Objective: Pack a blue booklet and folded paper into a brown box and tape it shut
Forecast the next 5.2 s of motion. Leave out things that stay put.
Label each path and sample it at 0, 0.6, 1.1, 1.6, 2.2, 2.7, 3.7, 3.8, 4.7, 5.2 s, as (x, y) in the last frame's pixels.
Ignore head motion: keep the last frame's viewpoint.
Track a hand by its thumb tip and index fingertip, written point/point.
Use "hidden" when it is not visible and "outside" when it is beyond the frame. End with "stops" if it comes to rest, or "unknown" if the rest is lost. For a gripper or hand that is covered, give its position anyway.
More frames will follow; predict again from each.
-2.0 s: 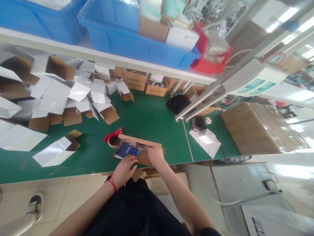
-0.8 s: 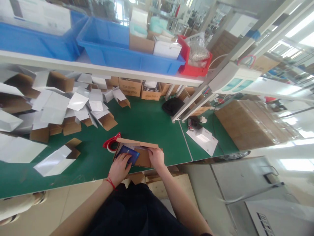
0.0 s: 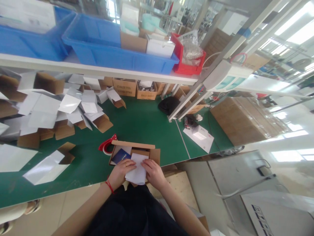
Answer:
blue booklet: (121, 157) (121, 157) (121, 157) (121, 157) (121, 157) (121, 157) (121, 157) (121, 157) (137, 147) (144, 147)
folded white paper: (137, 168) (137, 164) (138, 159) (136, 150) (135, 150) (131, 149) (137, 147) (137, 148) hidden hidden
left hand: (131, 170)/(137, 168) (128, 168)/(134, 163) (130, 161)/(135, 158) (128, 153)/(129, 147) (130, 153)/(128, 147) (130, 154)/(128, 148) (128, 152)/(133, 148) (128, 151)/(133, 147) (126, 151)/(131, 148) (133, 151)/(136, 150)
right hand: (146, 170)/(140, 166) (147, 168)/(142, 165) (150, 158)/(143, 156) (145, 152)/(141, 149) (142, 152)/(141, 152) (140, 150)/(140, 151) (147, 152)/(146, 152) (147, 151)/(146, 151) (148, 155)/(143, 152) (148, 153)/(146, 154)

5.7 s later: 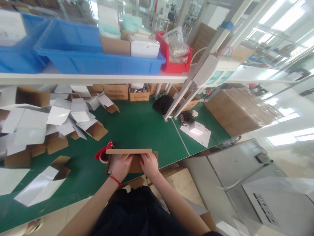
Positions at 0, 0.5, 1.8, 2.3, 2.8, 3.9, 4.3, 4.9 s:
brown cardboard box marked 439: (133, 163) (133, 163) (133, 163) (133, 163) (130, 162) (131, 163) (129, 164) (127, 165)
blue booklet: (137, 155) hidden (130, 154) (139, 155) hidden hidden hidden hidden
left hand: (130, 158)/(135, 155) (127, 158)/(130, 153) (124, 161)/(127, 158) (128, 163)/(134, 155) (137, 163)/(143, 156) (124, 168)/(125, 158) (126, 170)/(127, 165) (114, 179)/(125, 154)
right hand: (143, 157)/(141, 155) (145, 155)/(143, 157) (138, 156)/(138, 157) (144, 160)/(141, 158) (160, 154)/(158, 149) (139, 154)/(141, 153) (142, 169)/(138, 157) (135, 182)/(135, 159)

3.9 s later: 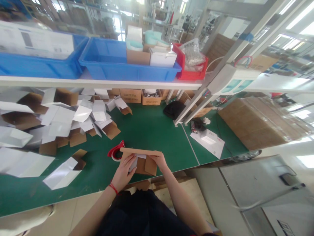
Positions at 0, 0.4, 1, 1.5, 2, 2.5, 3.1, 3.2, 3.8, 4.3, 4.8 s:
brown cardboard box marked 439: (141, 163) (139, 163) (137, 164) (137, 167) (137, 167) (136, 167) (130, 174) (125, 175) (97, 182) (97, 180) (99, 187)
red tape dispenser: (116, 151) (116, 151) (116, 151) (116, 151) (116, 151) (116, 151) (116, 151) (116, 151) (109, 146) (129, 143) (135, 143)
left hand: (134, 166)/(136, 157) (136, 170)/(137, 164) (124, 176)/(136, 154) (129, 178)/(135, 158) (129, 180)/(135, 160) (127, 179)/(135, 160) (122, 186)/(126, 167) (116, 190)/(117, 172) (100, 197)/(85, 186) (95, 192)/(81, 186) (98, 194)/(87, 186)
right hand: (149, 155)/(150, 154) (152, 170)/(148, 158) (144, 182)/(145, 159) (146, 180)/(141, 160) (145, 181)/(141, 161) (144, 181)/(142, 161) (138, 175)/(136, 161) (136, 159)/(136, 154) (113, 153)/(109, 152) (132, 146)/(132, 147) (131, 145)/(135, 147)

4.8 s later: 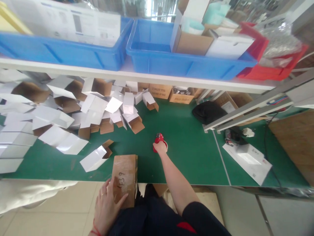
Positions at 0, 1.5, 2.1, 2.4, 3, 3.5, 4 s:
brown cardboard box marked 439: (124, 181) (118, 187) (118, 187) (118, 187) (122, 181) stops
red tape dispenser: (159, 143) (150, 224) (147, 218) (153, 184) (149, 170) stops
left hand: (124, 190)/(114, 178) (145, 190)/(148, 191) (139, 191)/(135, 199) (119, 171)/(118, 178) (122, 161)/(121, 165) (123, 161)/(121, 164) (122, 161)/(119, 163)

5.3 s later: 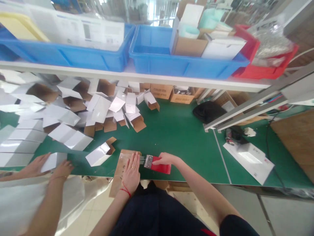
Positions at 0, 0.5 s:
right hand: (154, 164)/(162, 166) (150, 164)/(153, 161)

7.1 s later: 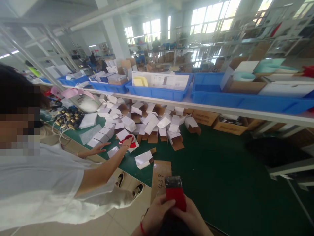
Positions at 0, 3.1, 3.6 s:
red tape dispenser: (175, 193) (178, 208) (175, 196)
left hand: (177, 201)/(181, 200) (140, 146)/(136, 145) (165, 180)/(167, 179)
right hand: (170, 206)/(167, 197) (170, 208)/(175, 217) (175, 210)/(181, 210)

